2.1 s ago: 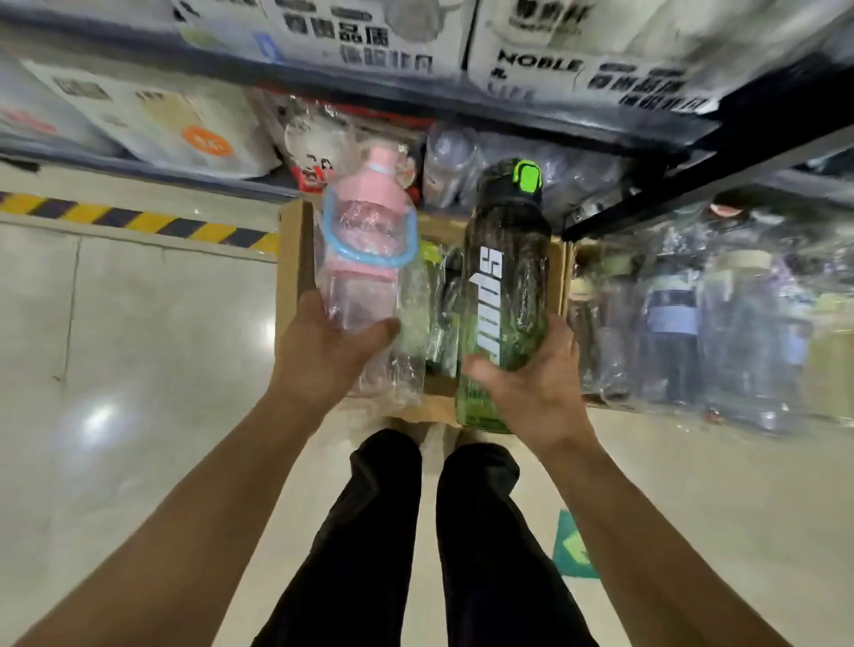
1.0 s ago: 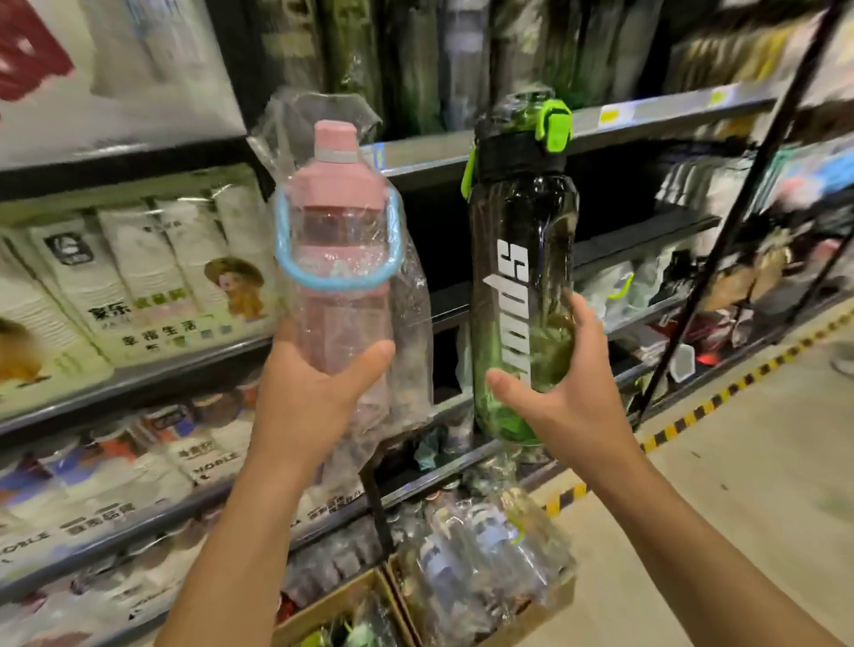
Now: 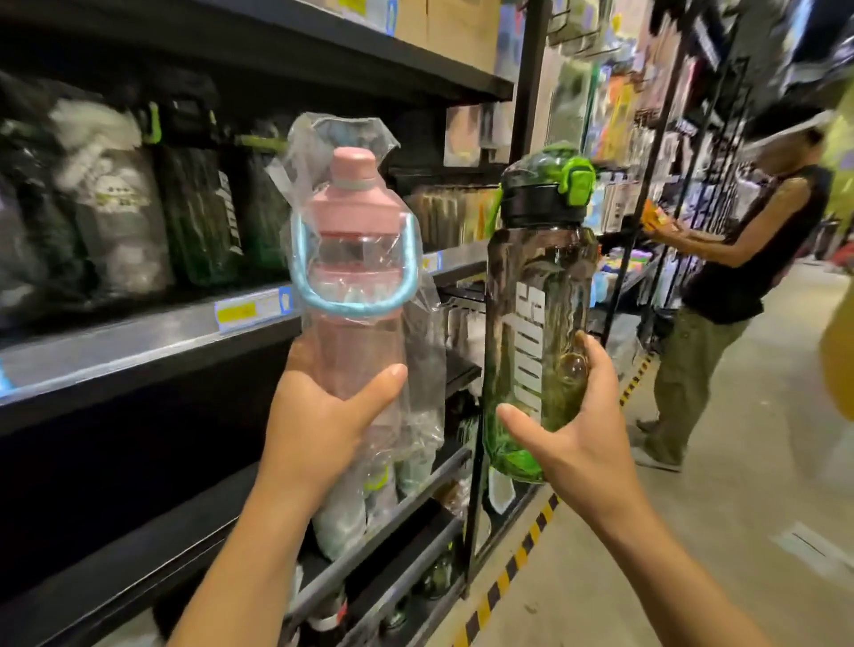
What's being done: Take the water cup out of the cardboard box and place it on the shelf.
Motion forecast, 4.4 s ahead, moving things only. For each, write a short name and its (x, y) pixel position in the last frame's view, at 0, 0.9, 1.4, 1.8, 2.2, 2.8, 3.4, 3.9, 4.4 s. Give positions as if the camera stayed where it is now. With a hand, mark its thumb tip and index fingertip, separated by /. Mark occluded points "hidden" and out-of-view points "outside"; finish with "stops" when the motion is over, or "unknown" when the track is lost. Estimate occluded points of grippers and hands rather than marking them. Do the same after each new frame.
pink bottle with blue handle: (356, 310) (426, 178) (387, 196) (367, 193) (361, 200) (390, 194) (390, 194) hidden hidden
black and green sport bottle: (539, 317) (523, 184) (447, 174) (416, 178) (403, 186) (417, 188) (417, 188) hidden hidden
left hand: (400, 374)/(356, 330) (463, 219)/(423, 194) (410, 220)/(389, 215) (388, 216)/(355, 202) (388, 218)/(351, 213) (417, 226)/(385, 217) (454, 415)/(415, 402) outside unknown
right hand: (499, 409)/(579, 328) (499, 241)/(519, 204) (425, 226)/(442, 189) (404, 220)/(405, 203) (394, 226)/(395, 219) (430, 224)/(432, 219) (481, 381)/(465, 352) outside outside

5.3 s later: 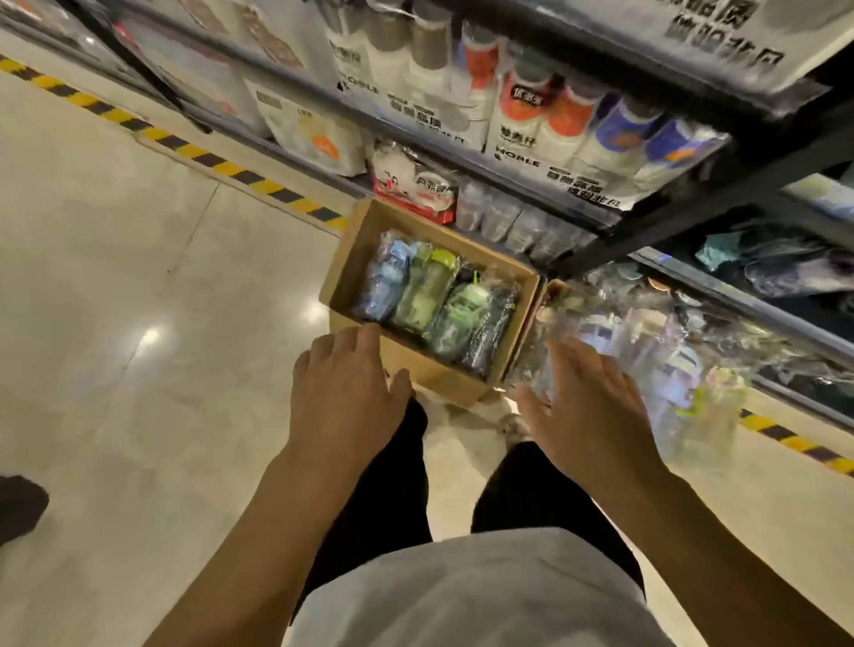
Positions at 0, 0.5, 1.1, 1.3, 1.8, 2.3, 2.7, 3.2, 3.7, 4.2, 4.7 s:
mint green bottle with white dome lid: (459, 320) (459, 320) (459, 320) (452, 316) (439, 288) (479, 139) hidden hidden hidden hidden hidden
dark KEEP bottle in plastic bag: (491, 330) (491, 330) (487, 329) (481, 327) (493, 311) (723, 244) hidden hidden hidden hidden hidden
left hand: (405, 370)/(375, 329) (442, 325)/(426, 310) (466, 341)/(448, 329) (460, 333)/(449, 327) (451, 310)/(443, 301) (494, 210)/(474, 179) unknown
right hand: (519, 386)/(550, 349) (463, 322)/(494, 318) (470, 323)/(493, 336) (470, 317)/(491, 333) (482, 317)/(490, 317) (669, 253)/(706, 234) unknown

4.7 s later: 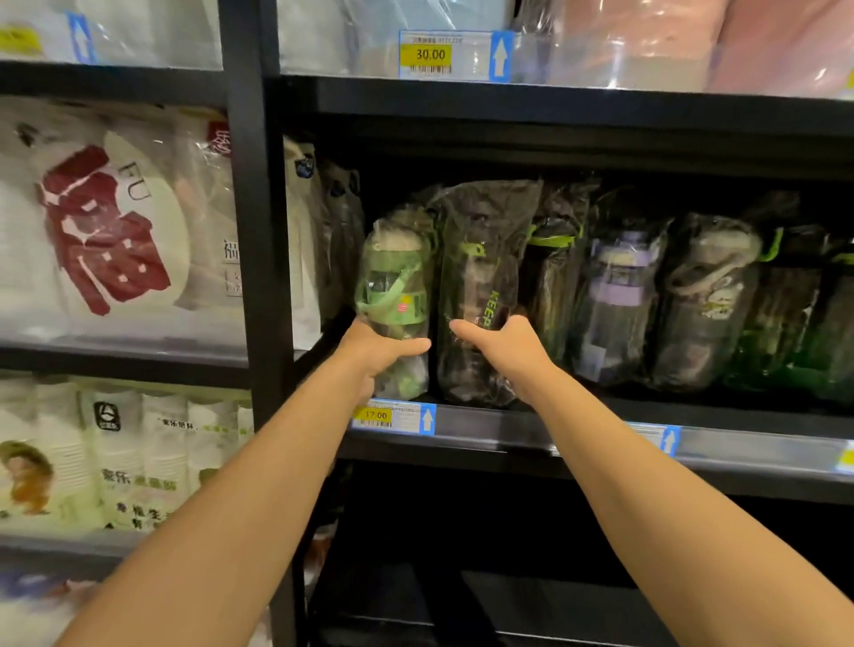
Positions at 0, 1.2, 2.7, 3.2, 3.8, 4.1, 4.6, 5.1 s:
left hand: (432, 346)/(399, 325) (353, 543)/(328, 476) outside outside outside outside outside outside
right hand: (451, 316)/(496, 319) (491, 541)/(546, 485) outside outside outside outside outside outside

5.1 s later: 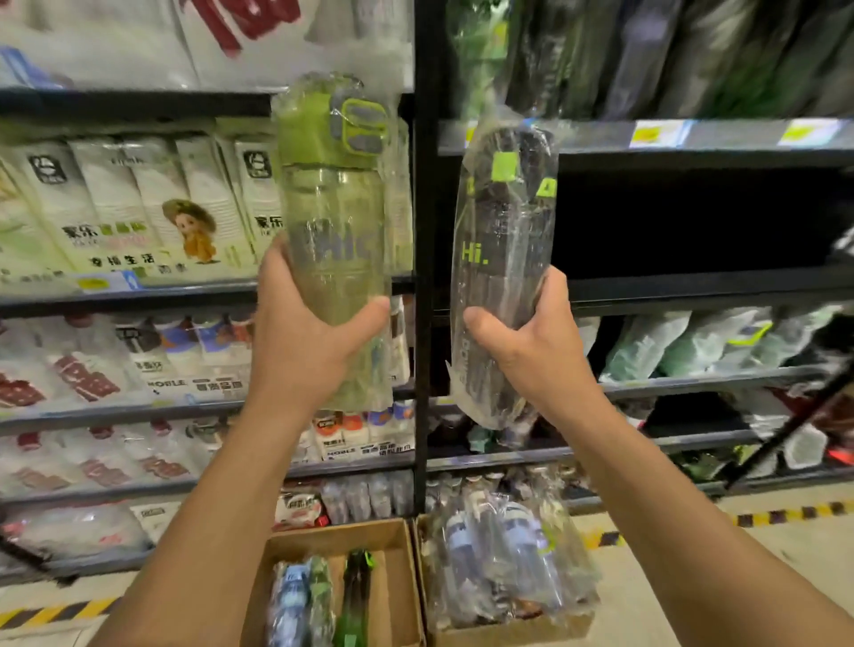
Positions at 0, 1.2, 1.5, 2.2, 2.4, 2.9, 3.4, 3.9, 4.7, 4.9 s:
lime green bottle in plastic bag: (338, 243) outside outside (620, 36) stops
dark Hi bottle in plastic bag: (503, 273) outside outside (681, 41) (679, 41) (700, 24) (700, 24) hidden hidden hidden
left hand: (386, 298)/(313, 233) (724, 26)/outside (727, 1)/outside (655, 58)/(602, 44) (655, 60)/(595, 47) (659, 68)/(610, 42) (591, 193)/(561, 167) (525, 439)/(485, 408) (240, 566)/(219, 553) (263, 584)/(250, 573)
right hand: (466, 309)/(506, 289) (789, 26)/(812, 32) (751, 1)/outside (669, 56)/(688, 54) (666, 54)/(686, 58) (694, 60)/(723, 49) (659, 222)/(683, 194) (621, 449)/(627, 415) (318, 548)/(345, 517) (321, 564)/(346, 542)

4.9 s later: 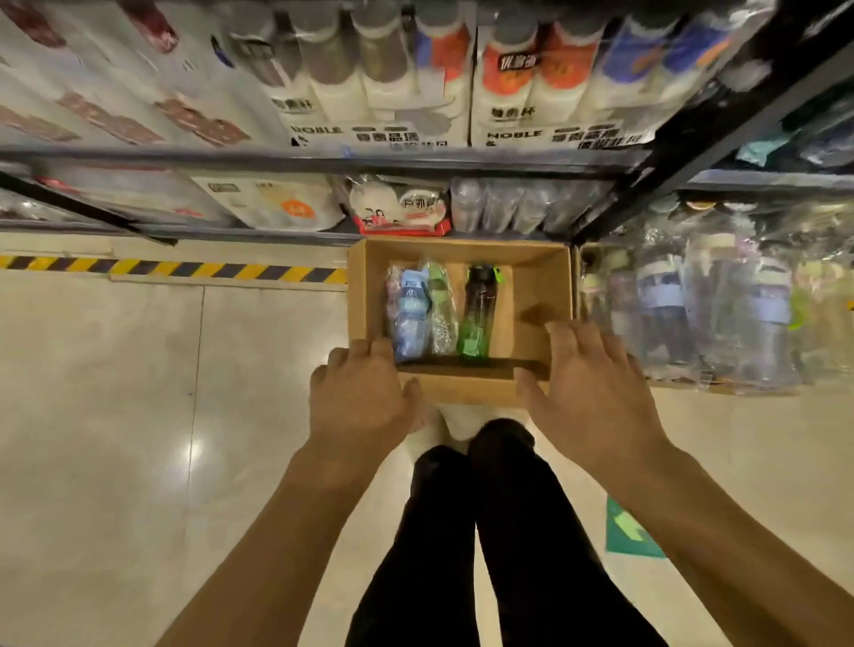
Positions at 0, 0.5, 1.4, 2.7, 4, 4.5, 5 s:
left hand: (416, 373)/(389, 347) (425, 328)/(392, 310) (432, 325)/(404, 310) unknown
right hand: (517, 371)/(551, 334) (455, 325)/(481, 314) (463, 323)/(498, 314) unknown

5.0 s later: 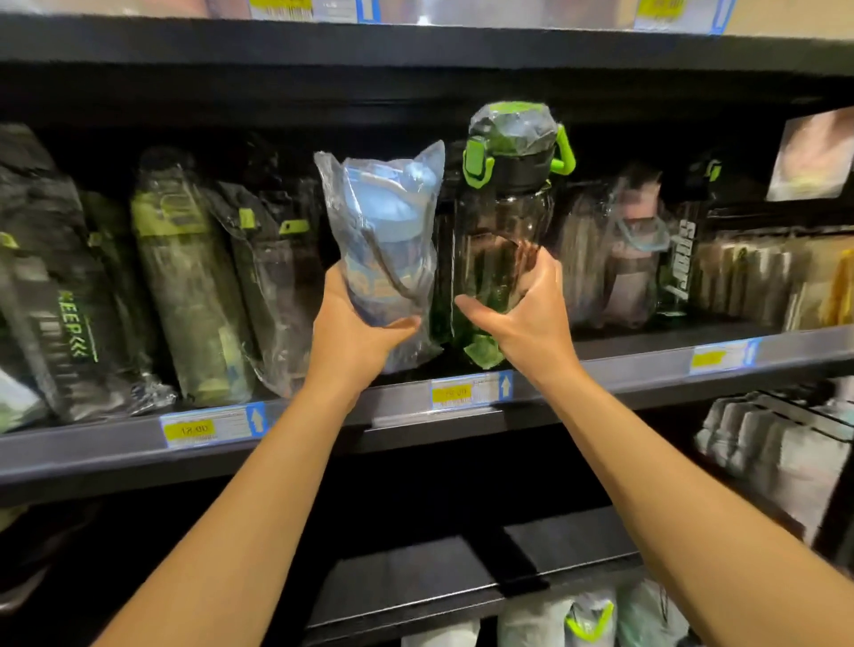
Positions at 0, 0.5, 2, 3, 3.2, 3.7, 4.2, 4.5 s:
blue bottle with dark strap: (387, 260) (387, 280) (223, 368) hidden hidden hidden hidden hidden
black and green sport bottle: (502, 237) (479, 261) (281, 376) hidden hidden hidden hidden hidden
left hand: (418, 318)/(367, 265) (418, 319)/(369, 301) outside unknown
right hand: (456, 298)/(517, 254) (444, 294)/(491, 289) outside outside outside outside outside outside

